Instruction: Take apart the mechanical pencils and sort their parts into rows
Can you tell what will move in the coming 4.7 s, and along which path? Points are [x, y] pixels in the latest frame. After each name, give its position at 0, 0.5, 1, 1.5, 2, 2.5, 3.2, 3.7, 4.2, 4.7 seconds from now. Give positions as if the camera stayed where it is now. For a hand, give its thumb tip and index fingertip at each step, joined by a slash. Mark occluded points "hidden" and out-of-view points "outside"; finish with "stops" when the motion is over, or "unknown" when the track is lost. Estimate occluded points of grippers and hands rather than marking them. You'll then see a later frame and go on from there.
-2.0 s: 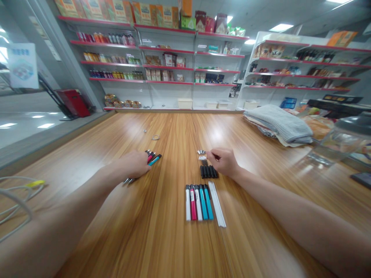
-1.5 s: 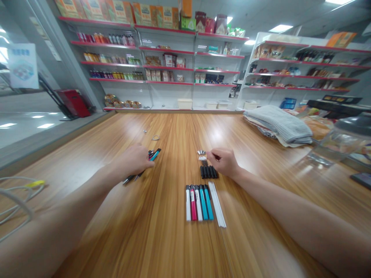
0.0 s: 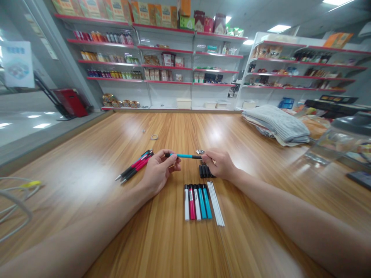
turquoise pencil barrel: [182, 156] [186, 157] [189, 161] [186, 158] [185, 160] hidden hidden hidden hidden hidden
black pencil grip section: [197, 157] [199, 156] [202, 158] [203, 156] [200, 158] [192, 166] [192, 167] [192, 166] [191, 165] [189, 165]
small silver pencil tip: hidden hidden hidden hidden hidden hidden hidden hidden [197, 162] [211, 151]
left hand: [177, 157]/[175, 155] [182, 160]/[179, 157] [182, 163]/[180, 171] [182, 161]/[181, 158] [185, 164]/[182, 162] [188, 169]/[186, 172] [190, 171]/[193, 167] [190, 171]/[191, 168] [184, 169]/[188, 169] [183, 168]/[183, 172]
right hand: [204, 158]/[206, 163] [205, 156]/[210, 163] [207, 154]/[211, 162] [208, 153]/[212, 162] [206, 155]/[210, 164] [197, 163]/[204, 172] [197, 164]/[203, 171] [198, 165]/[203, 170] [200, 161]/[204, 167] [214, 151]/[213, 152]

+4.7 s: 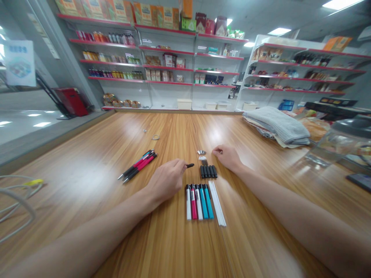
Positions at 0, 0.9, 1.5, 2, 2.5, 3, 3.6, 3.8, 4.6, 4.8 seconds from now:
small silver pencil tip: [212, 152] [208, 154] stops
left hand: [184, 168]/[184, 172] [184, 168]/[185, 171] [185, 168]/[185, 171] [186, 167]/[186, 170] [186, 168]/[188, 168] [190, 170]/[194, 166] [189, 168]/[188, 168] [188, 167]/[188, 170] [189, 168]/[190, 166] [189, 168]/[189, 167]
right hand: [214, 152]/[214, 153] [211, 154]/[208, 149] [209, 154]/[206, 148] [208, 154]/[206, 149] [208, 151]/[207, 151] [196, 166]/[202, 169] [197, 166]/[201, 168] [197, 165]/[201, 168] stops

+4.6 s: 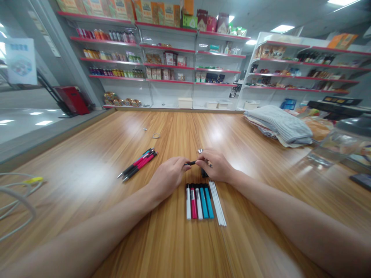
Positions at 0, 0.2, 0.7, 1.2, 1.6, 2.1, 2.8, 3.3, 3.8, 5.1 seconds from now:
black pencil grip section: [191, 163] [192, 162] [193, 162] [195, 161] [195, 161] [195, 160] [210, 145] [218, 157] [218, 168] [217, 170]
thin white refill: hidden hidden hidden hidden hidden hidden [188, 163] [188, 164] [188, 164] [194, 169]
left hand: [189, 167]/[190, 165] [189, 167]/[189, 166] [189, 166]/[189, 165] [187, 166]/[189, 167] [187, 167]/[187, 170] [187, 166]/[185, 172] [187, 166]/[181, 174] [186, 166]/[180, 175] [186, 166]/[181, 175] [191, 172]/[185, 178]
right hand: [198, 162]/[201, 164] [198, 163]/[200, 164] [199, 164]/[200, 164] [200, 162]/[199, 161] [201, 161]/[199, 161] [202, 160]/[201, 158] [215, 146]/[217, 147] [217, 155]/[215, 153] [219, 167]/[217, 165] [216, 159]/[219, 160]

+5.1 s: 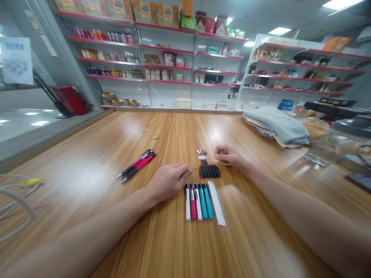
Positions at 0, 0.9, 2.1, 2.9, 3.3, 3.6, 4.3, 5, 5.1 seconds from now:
thin white refill: [193, 170] [189, 166] [188, 166] [189, 166] [191, 166] [205, 175] [237, 196] [232, 200] [232, 200]
right hand: [214, 159]/[218, 160] [214, 157]/[211, 158] [210, 160]/[208, 159] [209, 160]/[208, 159] [208, 160]/[205, 157] [196, 171]/[195, 169] [233, 176]/[237, 176] [234, 194]/[243, 194] [233, 195]/[242, 194]

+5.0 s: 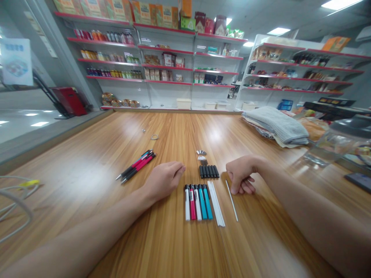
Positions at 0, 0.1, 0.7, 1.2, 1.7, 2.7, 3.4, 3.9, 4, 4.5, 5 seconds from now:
turquoise pencil barrel: hidden hidden hidden hidden hidden [177, 169] [174, 167] [181, 149] [182, 149] [192, 165] [218, 144]
thin white refill: [232, 201] [232, 200] [226, 199] [223, 202] [219, 203] stops
left hand: [184, 170]/[182, 175] [184, 169]/[182, 175] [184, 170]/[182, 175] [184, 170]/[182, 175] [184, 170]/[182, 175] [185, 169]/[188, 170] [183, 166]/[186, 164] [175, 156]/[176, 156] [174, 156]/[176, 156] [187, 164]/[187, 171] [180, 174]/[186, 161]
right hand: [234, 195]/[242, 194] [233, 195]/[242, 194] [227, 195]/[241, 195] [221, 193]/[239, 197] [218, 194]/[237, 196] [217, 191]/[233, 193] [217, 192]/[233, 194] [223, 149]/[227, 156] [224, 141]/[226, 149] [197, 166]/[194, 162] [220, 141]/[221, 144]

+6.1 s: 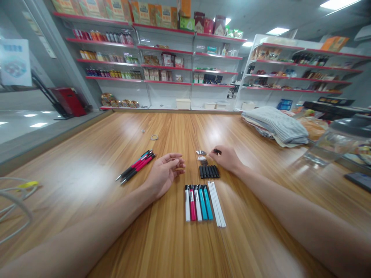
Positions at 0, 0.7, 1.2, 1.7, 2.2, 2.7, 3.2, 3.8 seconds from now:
turquoise pencil barrel: [217, 152] [216, 155] [216, 155] [216, 155] [219, 152] [190, 176] [176, 190] [179, 207]
left hand: [181, 161]/[181, 156] [178, 159]/[180, 157] [178, 159]/[180, 157] [179, 160]/[180, 158] [180, 159]/[181, 158] [193, 174]/[191, 163] [183, 180]/[185, 173] [186, 191]/[183, 191]
right hand: [211, 153]/[212, 155] [209, 158]/[209, 158] [210, 158]/[209, 158] [209, 158]/[208, 158] [220, 141]/[213, 144] [191, 167]/[188, 161] [219, 143]/[215, 141] [216, 145]/[213, 143]

